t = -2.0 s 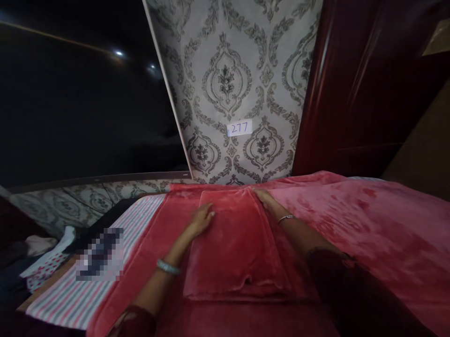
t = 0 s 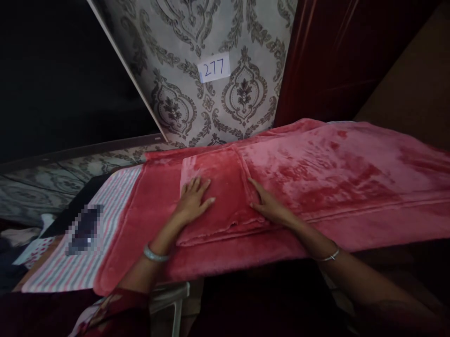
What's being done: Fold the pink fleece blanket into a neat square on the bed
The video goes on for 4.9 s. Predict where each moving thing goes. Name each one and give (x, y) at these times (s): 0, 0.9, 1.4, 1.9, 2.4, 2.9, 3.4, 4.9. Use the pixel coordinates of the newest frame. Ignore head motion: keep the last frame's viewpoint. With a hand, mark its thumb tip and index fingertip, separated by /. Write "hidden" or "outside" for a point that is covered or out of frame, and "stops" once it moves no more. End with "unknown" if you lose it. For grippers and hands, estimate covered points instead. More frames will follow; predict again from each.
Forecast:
pink fleece blanket: (260, 187) (267, 186) (265, 184) (259, 184) (256, 191) (255, 190) (252, 193) (211, 181)
left hand: (212, 198)/(209, 181) (214, 228)/(220, 226) (212, 217)/(213, 198) (208, 196)/(215, 190) (219, 161)/(220, 154) (218, 161)/(216, 153) (187, 160)/(185, 159) (171, 216)/(175, 205)
right hand: (250, 204)/(247, 178) (266, 217)/(260, 219) (235, 193)/(229, 174) (232, 203)/(227, 186) (224, 179)/(229, 166) (223, 158)/(222, 152) (223, 161)/(224, 155) (203, 134)/(203, 133)

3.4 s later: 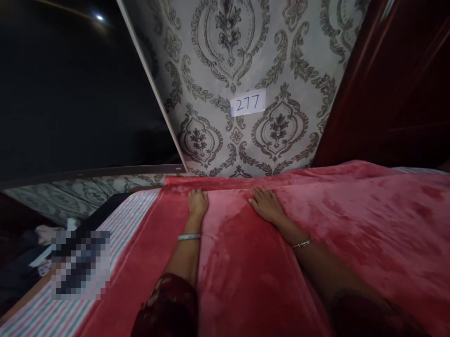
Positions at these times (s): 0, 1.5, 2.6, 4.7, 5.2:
pink fleece blanket: (285, 253) (235, 241) (224, 269) (233, 240) (234, 246)
left hand: (207, 192)/(205, 189) (173, 298)/(183, 273) (196, 330)/(194, 291) (211, 214)/(207, 203) (216, 218)/(215, 205)
right hand: (249, 199)/(250, 191) (230, 170)/(230, 169) (201, 204)/(203, 193) outside/(446, 227) (443, 231)/(449, 228)

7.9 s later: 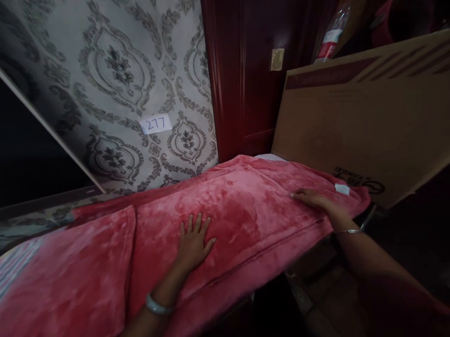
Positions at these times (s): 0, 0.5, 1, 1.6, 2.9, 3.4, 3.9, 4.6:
pink fleece blanket: (172, 243) (178, 237) (189, 229) (186, 234) (159, 261) (158, 265) (158, 264) (158, 261)
left hand: (211, 238)/(209, 218) (204, 234)/(203, 217) (174, 211)/(168, 203) (176, 212)/(169, 204) (166, 214)/(171, 220) (175, 209)/(171, 195) (158, 207)/(157, 206) (156, 210)/(154, 211)
right hand: (289, 196)/(291, 197) (263, 176)/(263, 179) (251, 173)/(252, 173) (256, 175)/(260, 178) (176, 264)/(169, 260) (181, 276)/(159, 262) (204, 231)/(199, 221) (213, 241)/(211, 225)

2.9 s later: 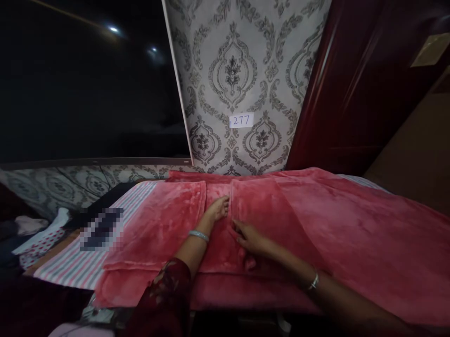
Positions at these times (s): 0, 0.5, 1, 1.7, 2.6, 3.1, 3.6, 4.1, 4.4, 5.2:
pink fleece blanket: (221, 227) (221, 229) (218, 229) (217, 227) (214, 227) (214, 228) (214, 224) (210, 223) (210, 223) (212, 228)
left hand: (233, 193)/(234, 200) (240, 193)/(237, 180) (225, 186)/(223, 185) (222, 187)/(220, 188) (220, 218)/(216, 214) (224, 198)/(224, 189) (220, 236)/(222, 213) (240, 249)/(239, 225) (238, 261)/(235, 235) (240, 193)/(234, 183)
right hand: (237, 235)/(230, 229) (242, 246)/(225, 227) (266, 222)/(260, 211) (269, 235)/(267, 220) (274, 237)/(273, 222) (278, 229)/(277, 214) (288, 252)/(289, 225) (275, 256)/(270, 233) (265, 273)/(259, 246) (249, 190)/(251, 182)

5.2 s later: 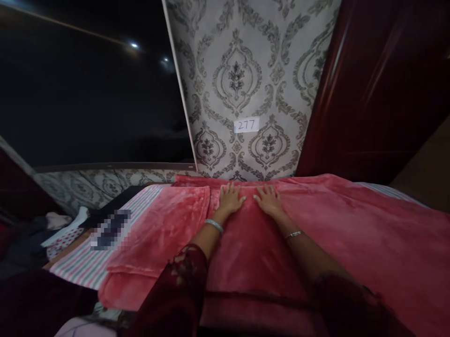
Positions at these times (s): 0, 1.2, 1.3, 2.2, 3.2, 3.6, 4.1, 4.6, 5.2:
right hand: (254, 197)/(256, 189) (253, 206)/(256, 197) (253, 206)/(256, 198) (253, 206)/(256, 198) (222, 204)/(223, 196) (203, 218)/(203, 207) (192, 236)/(195, 216) (191, 241)/(195, 219) (227, 192)/(216, 191)

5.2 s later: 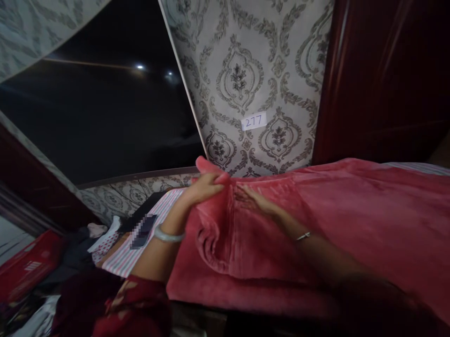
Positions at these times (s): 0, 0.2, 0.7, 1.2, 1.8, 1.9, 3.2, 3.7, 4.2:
pink fleece blanket: (243, 229) (264, 219) (267, 228) (274, 227) (278, 226) (277, 226) (270, 202) (274, 228) (275, 223)
right hand: (243, 185)/(232, 186) (282, 180)/(264, 187) (282, 194)/(279, 187) (302, 208)/(299, 201) (309, 217)/(305, 204) (310, 219)/(307, 206) (315, 172)/(335, 150) (377, 235)/(377, 225) (333, 209)/(332, 206)

